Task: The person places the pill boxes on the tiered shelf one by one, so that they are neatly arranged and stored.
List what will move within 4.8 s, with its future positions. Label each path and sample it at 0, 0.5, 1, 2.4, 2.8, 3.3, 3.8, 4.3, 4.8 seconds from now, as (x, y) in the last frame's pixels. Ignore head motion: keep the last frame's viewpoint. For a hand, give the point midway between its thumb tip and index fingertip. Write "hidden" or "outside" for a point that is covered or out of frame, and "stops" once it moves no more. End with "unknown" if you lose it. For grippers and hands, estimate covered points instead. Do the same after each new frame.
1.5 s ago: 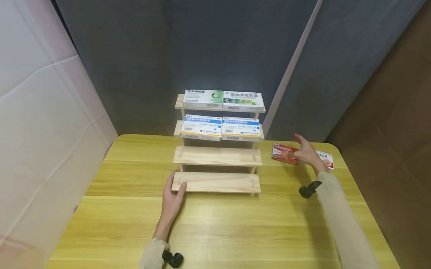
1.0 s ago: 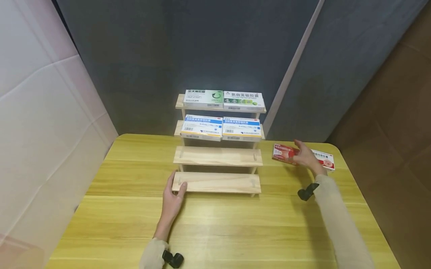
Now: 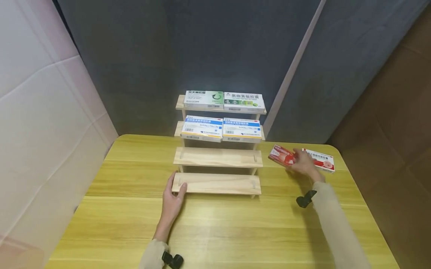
red pill box: (283, 157) (282, 157) (281, 158) (288, 159) (290, 158) (292, 158) (291, 161) (285, 164) (278, 166)
right hand: (280, 158) (280, 160) (278, 163) (285, 165) (287, 166) (290, 167) (290, 171) (287, 174) (281, 176)

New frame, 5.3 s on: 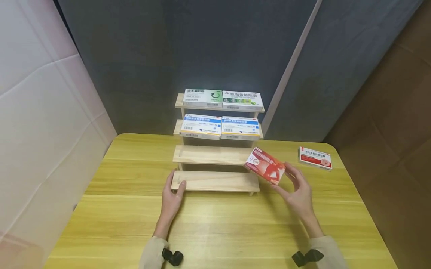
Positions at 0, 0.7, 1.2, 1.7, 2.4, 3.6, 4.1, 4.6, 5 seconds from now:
red pill box: (265, 166) (247, 167) (233, 163) (218, 158) (204, 155) (199, 152) stops
right hand: (269, 174) (251, 173) (237, 167) (223, 161) (209, 156) (207, 154) (214, 156) (226, 159) (234, 160)

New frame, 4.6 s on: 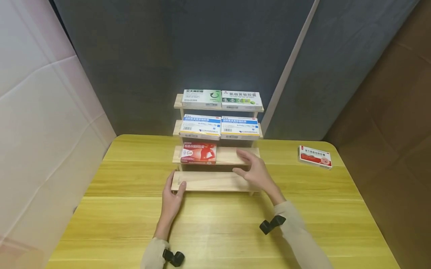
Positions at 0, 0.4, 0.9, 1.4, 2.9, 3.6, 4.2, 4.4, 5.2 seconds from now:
right hand: (226, 159) (234, 160) (245, 158) (262, 156) (299, 155) (304, 156) (304, 159) (304, 160) (308, 167)

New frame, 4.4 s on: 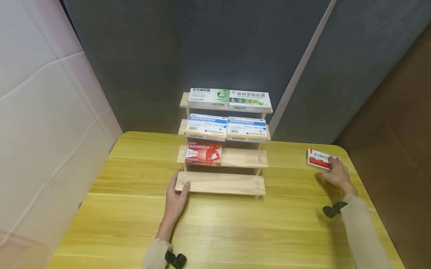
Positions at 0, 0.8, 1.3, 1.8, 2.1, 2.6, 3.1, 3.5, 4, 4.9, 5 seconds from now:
white pill box with red stripe: (323, 161) (318, 164) (320, 165) (322, 163) (321, 161) (317, 156) (314, 155) (313, 151) (312, 152) (305, 156) (302, 157)
right hand: (312, 164) (317, 172) (318, 175) (321, 173) (319, 171) (315, 167) (312, 167) (313, 163) (312, 165) (306, 169) (304, 170)

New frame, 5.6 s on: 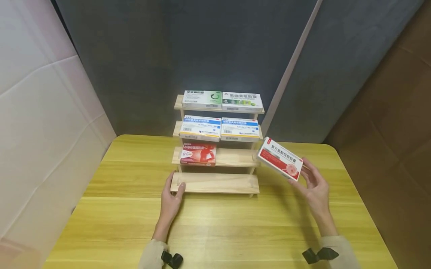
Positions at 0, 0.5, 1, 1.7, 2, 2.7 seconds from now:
white pill box with red stripe: (280, 160) (259, 164) (246, 160) (239, 156) stops
right hand: (286, 170) (268, 169) (254, 162) (245, 157) stops

